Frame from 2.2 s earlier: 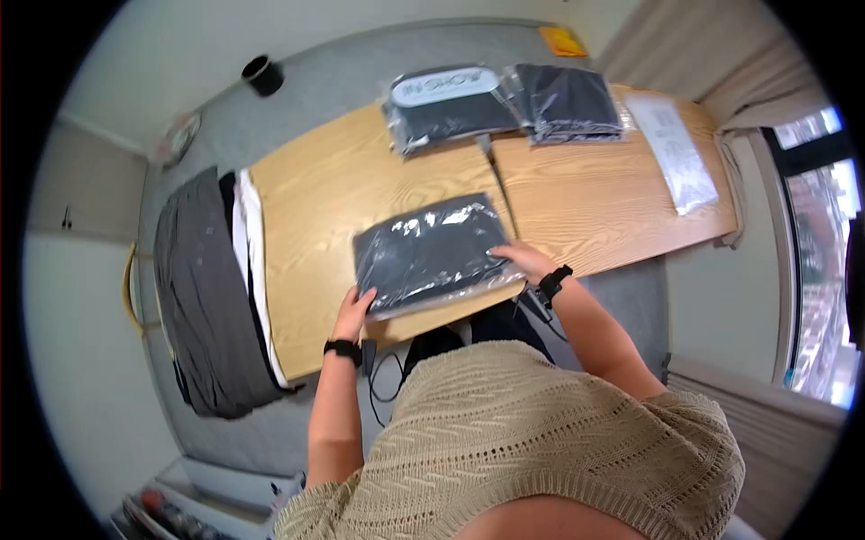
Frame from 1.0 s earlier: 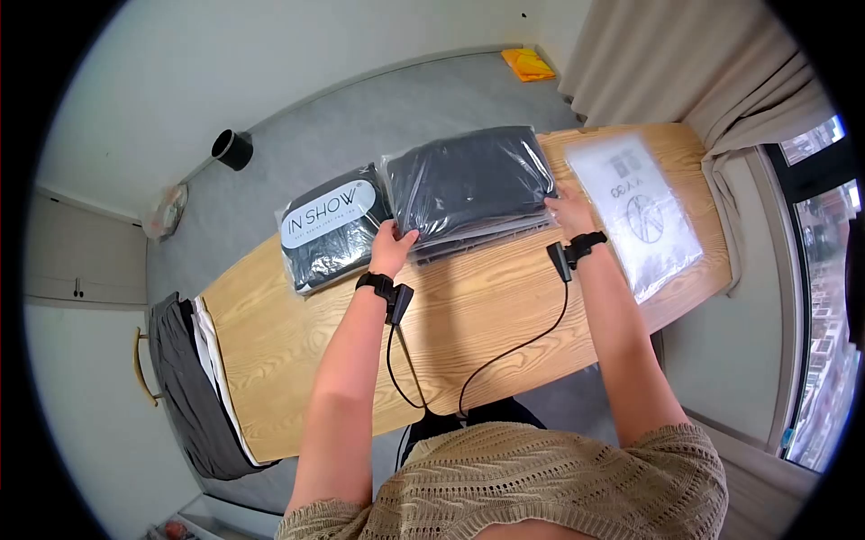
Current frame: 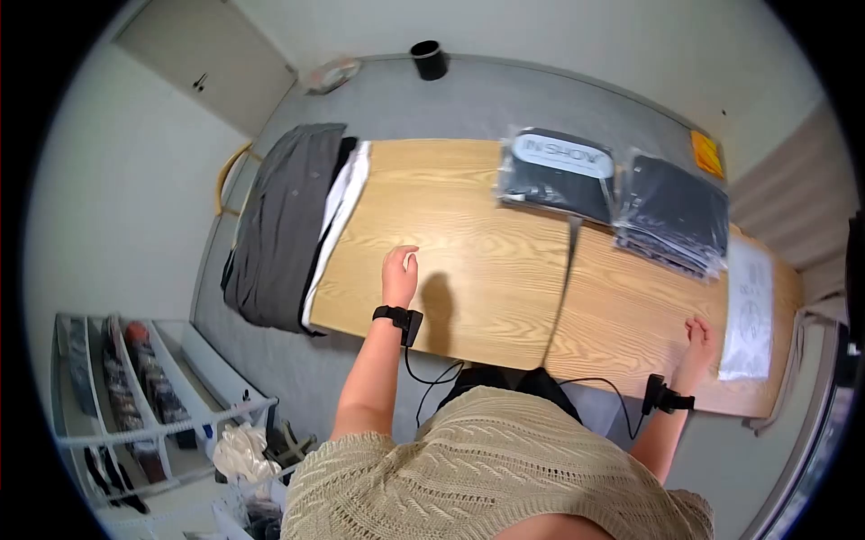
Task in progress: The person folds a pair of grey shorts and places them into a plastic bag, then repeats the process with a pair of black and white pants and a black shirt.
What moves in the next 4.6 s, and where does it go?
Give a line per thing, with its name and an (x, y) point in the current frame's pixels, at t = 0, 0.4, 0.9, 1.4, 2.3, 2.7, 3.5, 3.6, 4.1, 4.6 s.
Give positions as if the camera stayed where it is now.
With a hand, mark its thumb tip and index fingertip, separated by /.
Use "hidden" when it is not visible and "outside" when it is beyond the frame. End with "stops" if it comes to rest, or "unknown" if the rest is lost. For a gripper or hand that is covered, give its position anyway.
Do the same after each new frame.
grey drawstring sweatpants: (281, 223) (281, 223) (282, 240) (278, 242) (378, 282) (399, 285) (448, 356) (469, 366) (545, 423) (631, 476)
left hand: (411, 252)/(413, 246) (305, 287)/(299, 280) (300, 289)/(294, 284) (300, 293)/(299, 285) (323, 254)/(314, 243) (347, 224)/(330, 219) (393, 358)/(397, 349) (406, 389)/(412, 381) (510, 466)/(517, 444) (617, 470)/(622, 448)
right hand: (695, 320)/(694, 313) (619, 305)/(619, 291) (536, 302)/(539, 288) (381, 290)/(383, 288) (472, 341)/(474, 339) (489, 365)/(493, 358) (500, 340)/(515, 307) (516, 355)/(531, 316) (637, 466)/(642, 456) outside

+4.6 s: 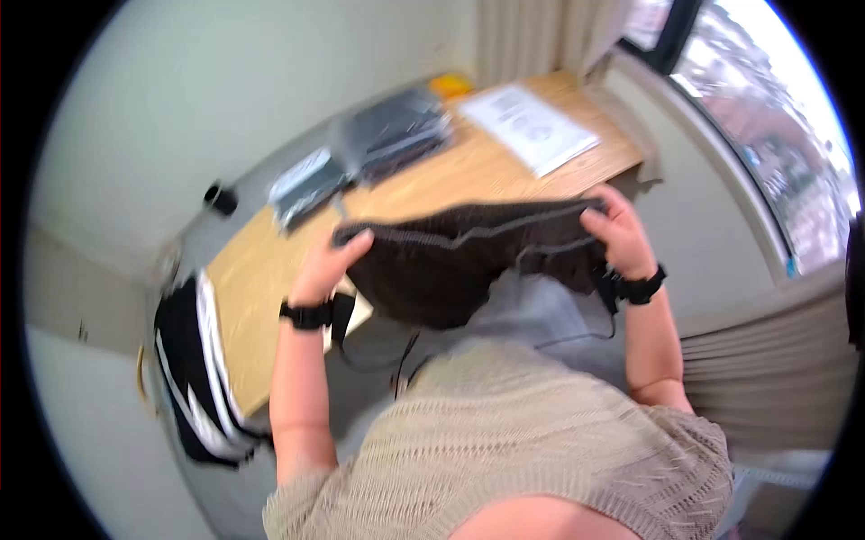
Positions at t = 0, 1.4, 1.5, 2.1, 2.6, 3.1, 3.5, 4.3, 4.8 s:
grey drawstring sweatpants: (459, 256) (620, 220) (618, 216) (549, 251) (536, 273) (457, 244) (381, 247) (328, 266) (306, 262)
left hand: (367, 235)/(370, 228) (619, 224)/(615, 209) (624, 227)/(622, 207) (549, 232)/(566, 175) (527, 253)/(523, 229) (437, 219)/(437, 162) (123, 105)/(110, 88) (151, 331)/(158, 336) (226, 314)/(214, 309)
right hand: (583, 211)/(577, 204) (624, 232)/(622, 230) (613, 232)/(615, 230) (563, 248)/(570, 223) (557, 265)/(561, 230) (528, 307)/(532, 283) (499, 292)/(498, 280) (520, 179)/(526, 180) (416, 190)/(417, 180)

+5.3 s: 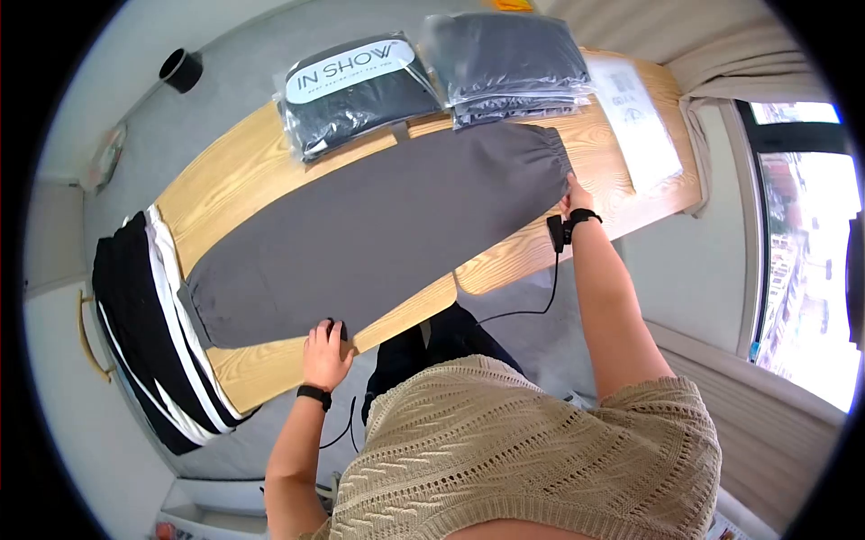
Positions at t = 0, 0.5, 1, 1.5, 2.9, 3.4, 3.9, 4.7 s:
grey drawstring sweatpants: (372, 232) (403, 236) (408, 252) (393, 259) (377, 264) (382, 261) (410, 247) (438, 231)
left hand: (347, 347)/(340, 320) (372, 334)/(370, 328) (387, 337)/(386, 328) (383, 345)/(375, 312) (311, 354)/(301, 352) (299, 350)/(294, 350) (382, 299)/(371, 273) (379, 301)/(371, 271)
right hand: (569, 170)/(568, 184) (590, 166)/(591, 166) (455, 318)/(434, 292) (471, 295)/(447, 279) (479, 239)/(490, 235) (475, 231)/(485, 227) (500, 226)/(510, 226) (582, 180)/(582, 181)

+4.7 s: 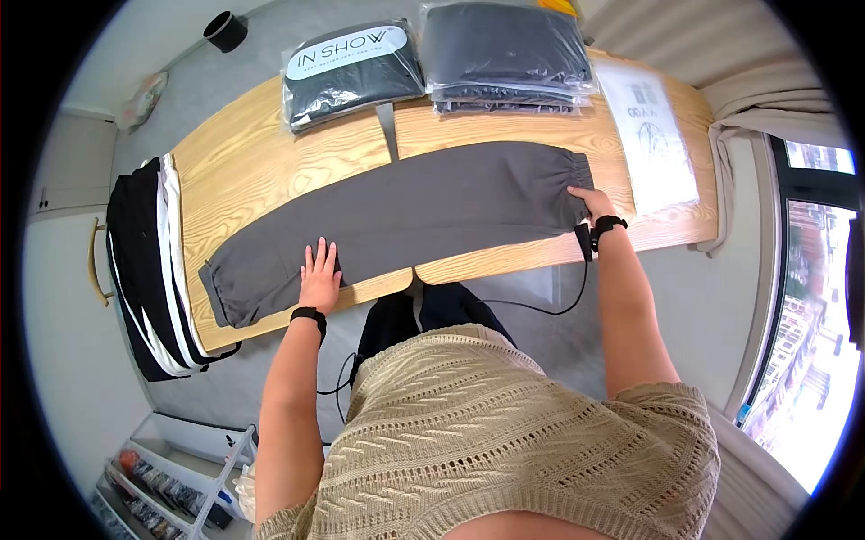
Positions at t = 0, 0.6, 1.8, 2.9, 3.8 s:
grey drawstring sweatpants: (403, 213) (408, 213) (325, 239) (333, 238) (426, 207)
left hand: (336, 272)/(333, 242) (353, 268)/(349, 237) (353, 267)/(347, 240) (234, 288)/(226, 291) (428, 198)/(411, 180)
right hand: (571, 185)/(574, 188) (594, 179)/(594, 183) (370, 260)/(359, 225) (365, 263)/(354, 236) (389, 284)/(390, 286)

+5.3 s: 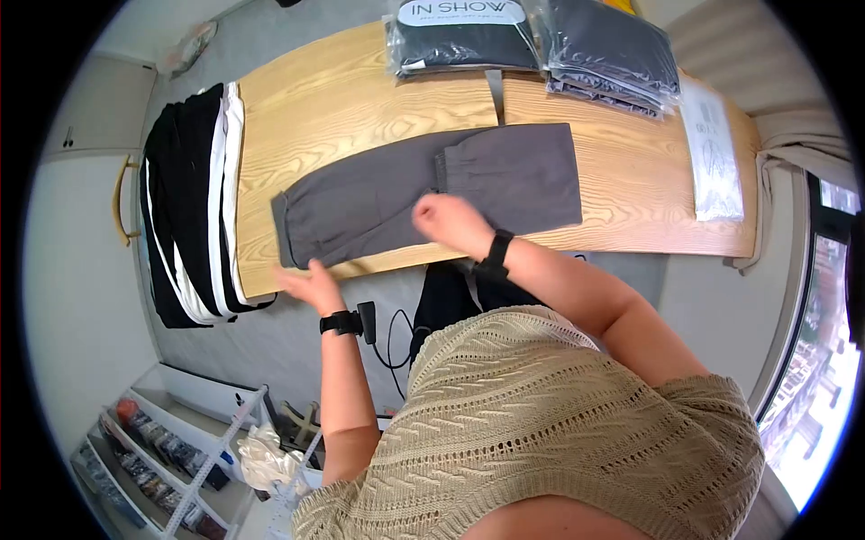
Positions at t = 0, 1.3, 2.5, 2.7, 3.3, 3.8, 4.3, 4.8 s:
grey drawstring sweatpants: (430, 186) (417, 190) (493, 164) (496, 177) (491, 175) (493, 174) (480, 170) (480, 170)
left hand: (306, 264)/(273, 271) (407, 228)/(415, 212) (568, 178)/(550, 157) (507, 188)/(511, 171) (447, 236)/(464, 199) (450, 235)/(468, 197) (450, 235)/(465, 193) (454, 237)/(463, 188)
right hand: (416, 216)/(420, 216) (434, 228)/(442, 186) (484, 206)/(471, 187) (453, 228)/(454, 212) (576, 185)/(582, 193) (591, 181)/(592, 190) (704, 198)/(709, 197) (706, 193)/(705, 197)

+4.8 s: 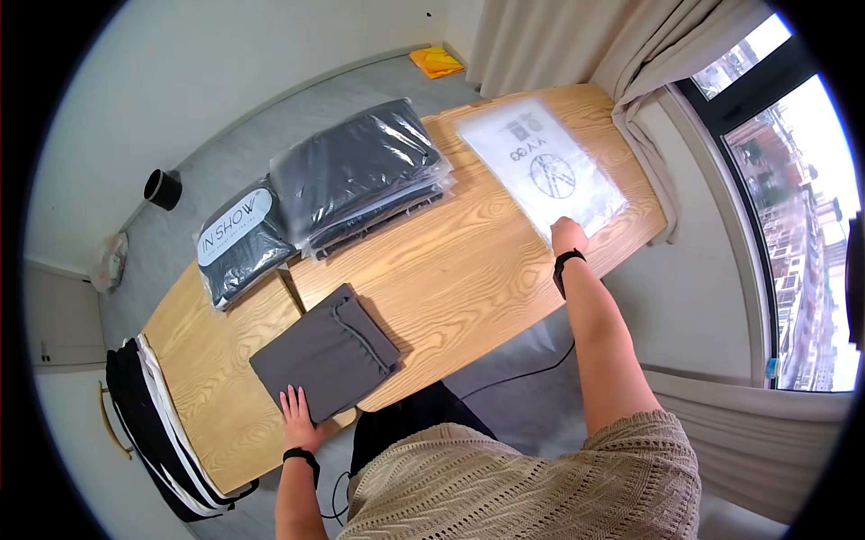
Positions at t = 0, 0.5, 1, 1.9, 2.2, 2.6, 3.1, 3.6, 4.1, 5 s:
grey drawstring sweatpants: (324, 354) (324, 354) (324, 354) (338, 351) (339, 348) (344, 355) (312, 373) (256, 414) (253, 418) (247, 397)
clear plastic bag: (543, 167) (541, 193) (340, 447) (191, 432) (190, 435) (151, 477) stops
left hand: (316, 423)/(298, 385) (329, 419)/(300, 384) (334, 381)/(349, 364) (212, 439)/(192, 428) (209, 444)/(189, 439) (293, 410)/(286, 401) (273, 437)/(261, 417) (251, 474)/(244, 469) (250, 468)/(235, 465) (262, 448)/(250, 433)
right hand: (554, 224)/(557, 227) (528, 235)/(527, 236) (349, 459)/(352, 453) (357, 341)/(390, 311) (357, 342)/(386, 328) (370, 351)/(378, 346) (329, 372)/(327, 354) (237, 396)/(235, 383) (243, 408)/(221, 374) (242, 420)/(245, 399)

